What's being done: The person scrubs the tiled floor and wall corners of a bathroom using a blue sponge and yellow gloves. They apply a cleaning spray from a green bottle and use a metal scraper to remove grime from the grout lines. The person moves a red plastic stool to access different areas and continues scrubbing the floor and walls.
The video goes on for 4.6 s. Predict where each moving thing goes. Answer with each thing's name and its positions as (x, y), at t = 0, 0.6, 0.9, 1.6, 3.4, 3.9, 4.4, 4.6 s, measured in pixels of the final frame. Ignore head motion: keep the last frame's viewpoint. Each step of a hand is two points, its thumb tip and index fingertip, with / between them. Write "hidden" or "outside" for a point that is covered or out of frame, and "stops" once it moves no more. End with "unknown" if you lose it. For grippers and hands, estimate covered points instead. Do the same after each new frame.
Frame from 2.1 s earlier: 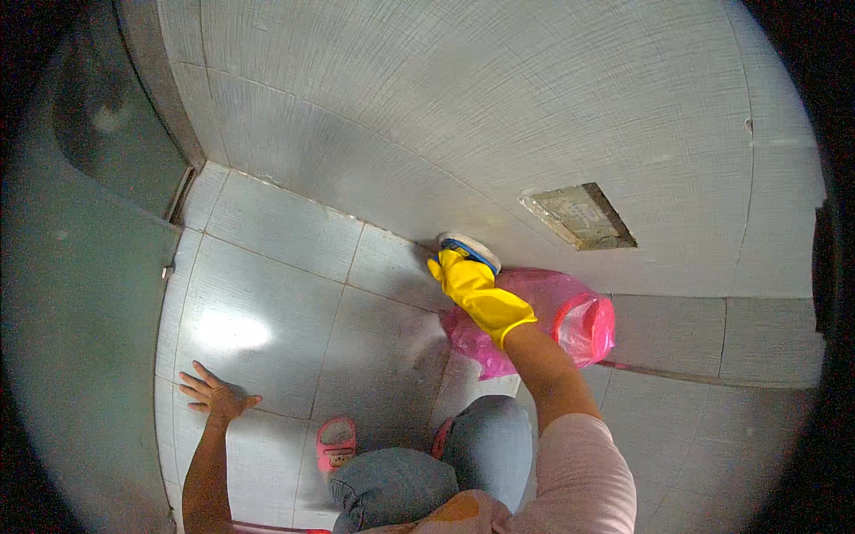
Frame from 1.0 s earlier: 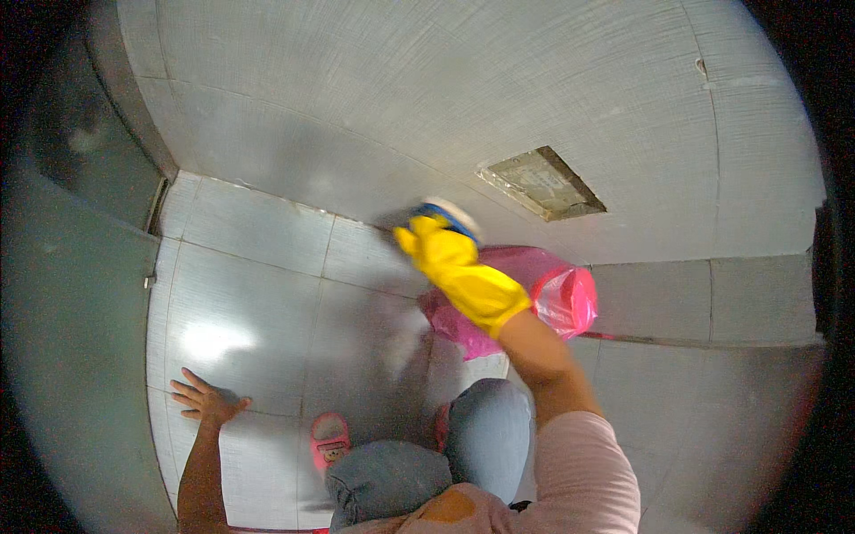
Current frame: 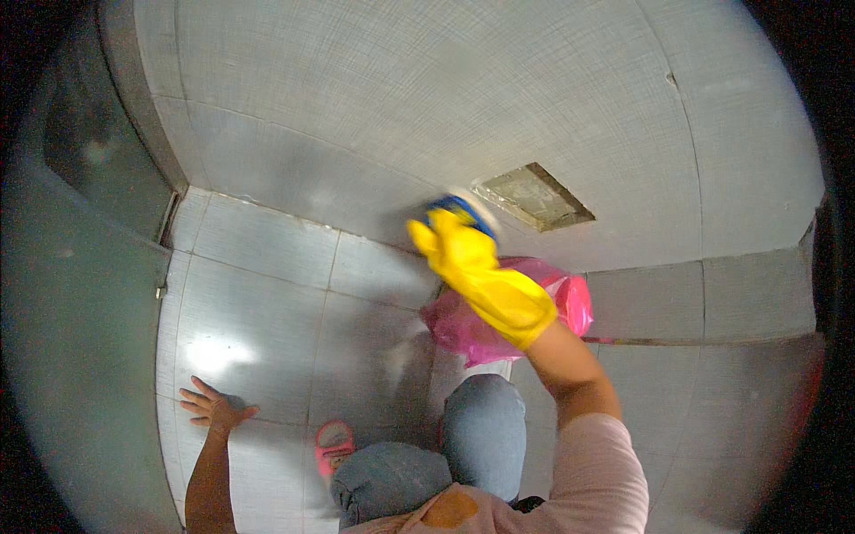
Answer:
blue scrubbing sponge brush with white pad: (462, 218) (458, 209) (558, 127) (456, 257) (434, 257) (413, 265) (373, 281) (390, 286)
right hand: (410, 227)/(431, 218) (417, 223)/(435, 207) (509, 161)/(515, 161) (418, 258)/(431, 256) (446, 258)/(444, 257) (418, 262)/(418, 265) (366, 265)/(365, 267) (382, 266)/(384, 269)

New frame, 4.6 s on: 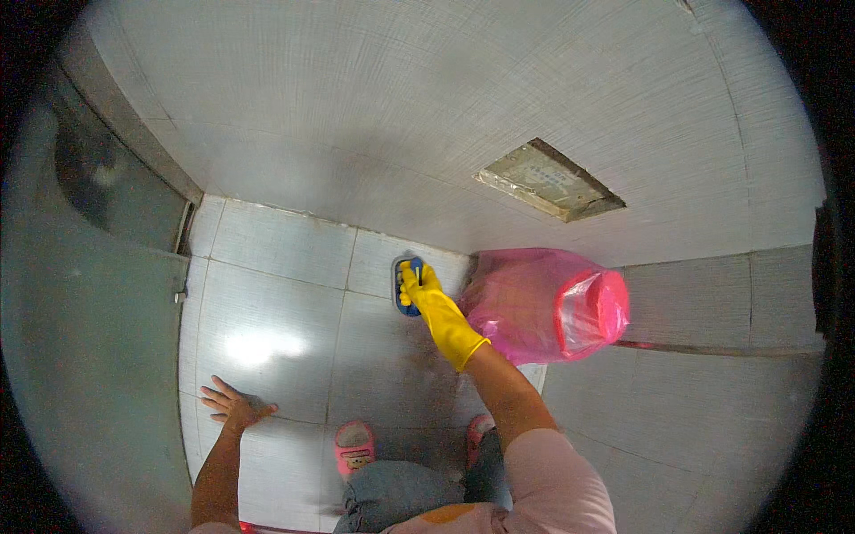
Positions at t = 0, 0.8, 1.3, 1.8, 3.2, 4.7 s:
blue scrubbing sponge brush with white pad: (410, 286) (459, 271) (379, 250) (278, 155) (162, 67) (300, 223)
right hand: (400, 266)/(404, 268) (443, 246)/(440, 255) (365, 254)/(370, 246) (265, 197)/(256, 173) (135, 117)/(152, 114) (270, 227)/(279, 229)

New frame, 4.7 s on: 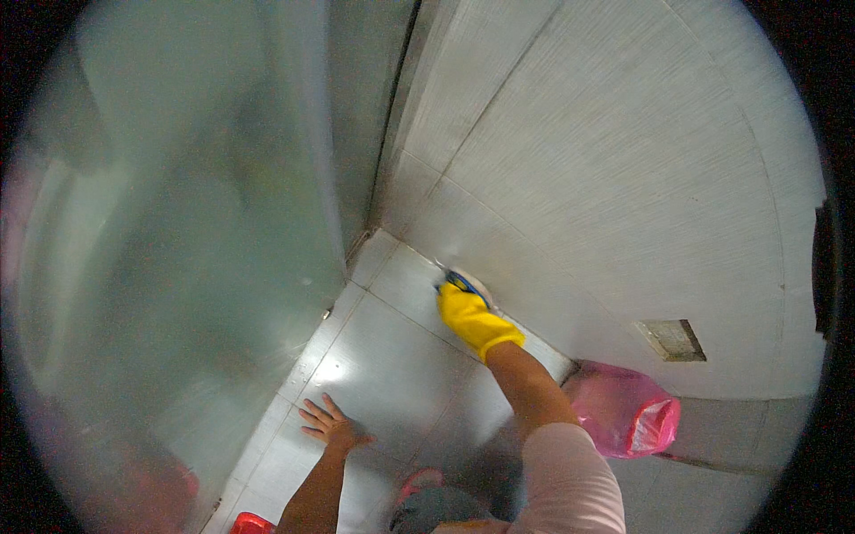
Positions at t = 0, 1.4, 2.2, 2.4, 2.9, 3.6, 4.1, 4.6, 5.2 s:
blue scrubbing sponge brush with white pad: (466, 291) (405, 257) (395, 260) (462, 325) (469, 318) (411, 327) (408, 330) (505, 260) (527, 269)
right hand: (438, 284)/(443, 288) (399, 240)/(406, 242) (383, 246)/(394, 243) (465, 305)/(474, 307) (468, 304)/(476, 303) (400, 319)/(409, 310) (401, 312)/(404, 315) (480, 276)/(487, 258) (487, 271)/(492, 255)

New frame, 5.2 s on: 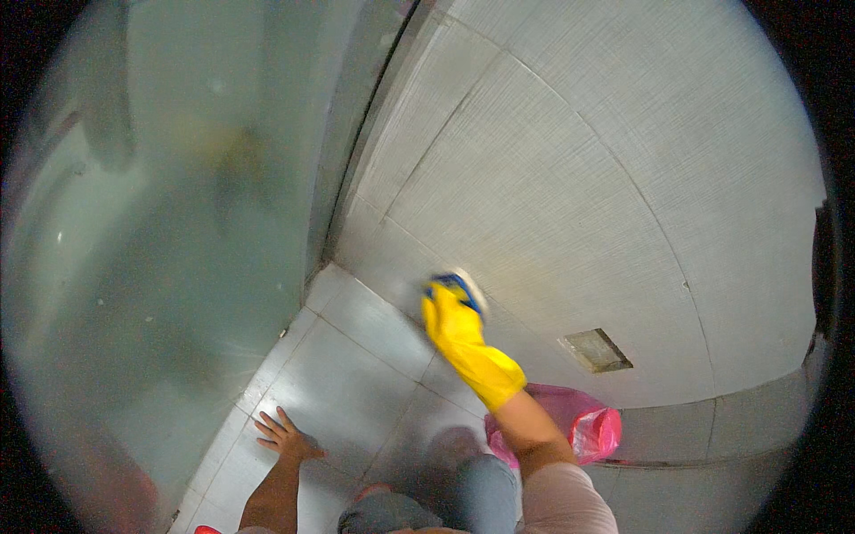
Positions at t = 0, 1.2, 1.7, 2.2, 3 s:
blue scrubbing sponge brush with white pad: (457, 295) (515, 402) (504, 519) outside outside
left hand: (327, 451)/(273, 411) (408, 451)/(382, 417) outside/(463, 505) outside unknown
right hand: (423, 296)/(427, 284) (508, 420)/(496, 415) outside/(494, 518) outside unknown

